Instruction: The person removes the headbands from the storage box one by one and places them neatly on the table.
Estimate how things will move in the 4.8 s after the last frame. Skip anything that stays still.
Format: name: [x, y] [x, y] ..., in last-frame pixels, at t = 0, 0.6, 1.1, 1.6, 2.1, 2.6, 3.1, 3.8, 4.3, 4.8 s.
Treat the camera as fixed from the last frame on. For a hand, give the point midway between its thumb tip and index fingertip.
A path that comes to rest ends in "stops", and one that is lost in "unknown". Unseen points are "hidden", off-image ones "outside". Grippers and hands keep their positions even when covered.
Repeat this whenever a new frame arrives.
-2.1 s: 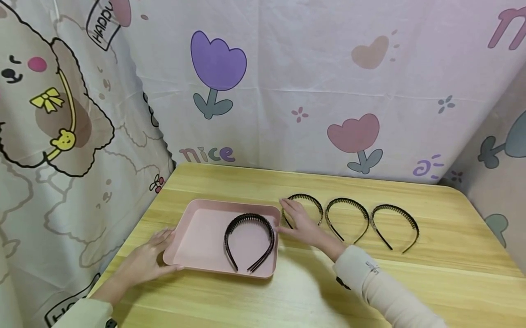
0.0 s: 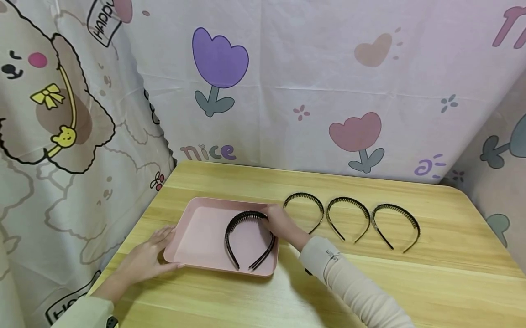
black toothed headband: [251, 237] [252, 236] [256, 237] [270, 238] [287, 242] [303, 250] [313, 262] [307, 275] stops
right hand: [256, 220] [258, 218] [265, 217] [278, 218] [296, 223] [312, 230] [323, 242] [315, 256] [314, 255] [311, 245]

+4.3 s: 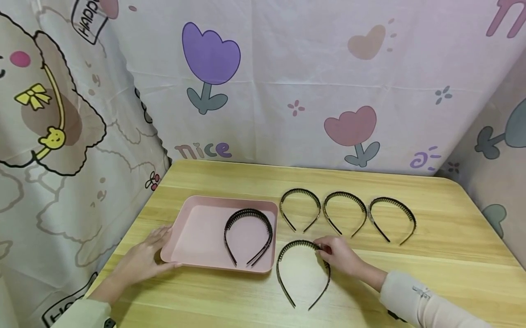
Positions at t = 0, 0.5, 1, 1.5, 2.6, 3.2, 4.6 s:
right hand: [311, 250] [308, 241] [292, 229] [277, 224] [252, 214] [254, 215] [257, 211]

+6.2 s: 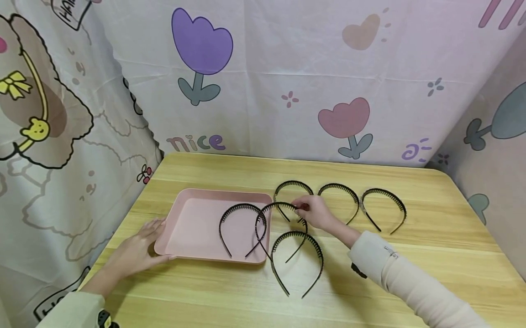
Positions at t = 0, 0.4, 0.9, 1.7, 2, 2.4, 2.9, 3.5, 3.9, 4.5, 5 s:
black toothed headband: [281, 231] [295, 235] [314, 242] [349, 254] [354, 260] stops
right hand: [289, 210] [303, 215] [323, 221] [358, 235] [364, 242] [362, 245] [359, 245] [333, 220] [299, 214] [264, 208] [247, 206]

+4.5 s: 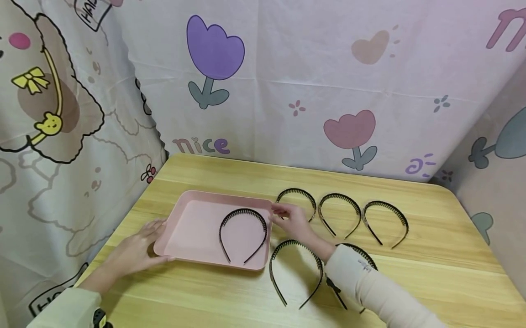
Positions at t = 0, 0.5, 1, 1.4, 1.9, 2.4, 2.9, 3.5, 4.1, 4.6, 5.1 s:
black toothed headband: [243, 234] [243, 234] [243, 234] [244, 233] [242, 234] [241, 230] [255, 228] [284, 229] [300, 235] [315, 243] [335, 254]
right hand: [265, 214] [249, 211] [247, 213] [254, 215] [249, 216] [248, 210] [263, 207] [290, 209] [306, 214] [320, 221] [341, 232]

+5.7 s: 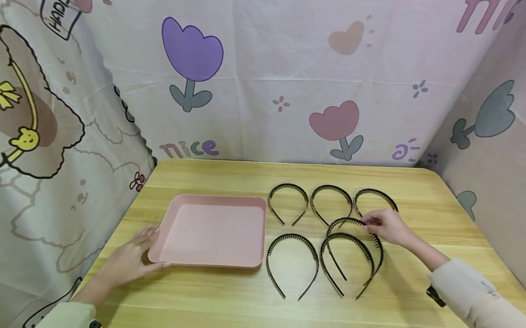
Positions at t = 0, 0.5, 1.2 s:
black toothed headband: [355, 249] [380, 260] [405, 264]
right hand: [359, 228] [385, 240] [412, 248]

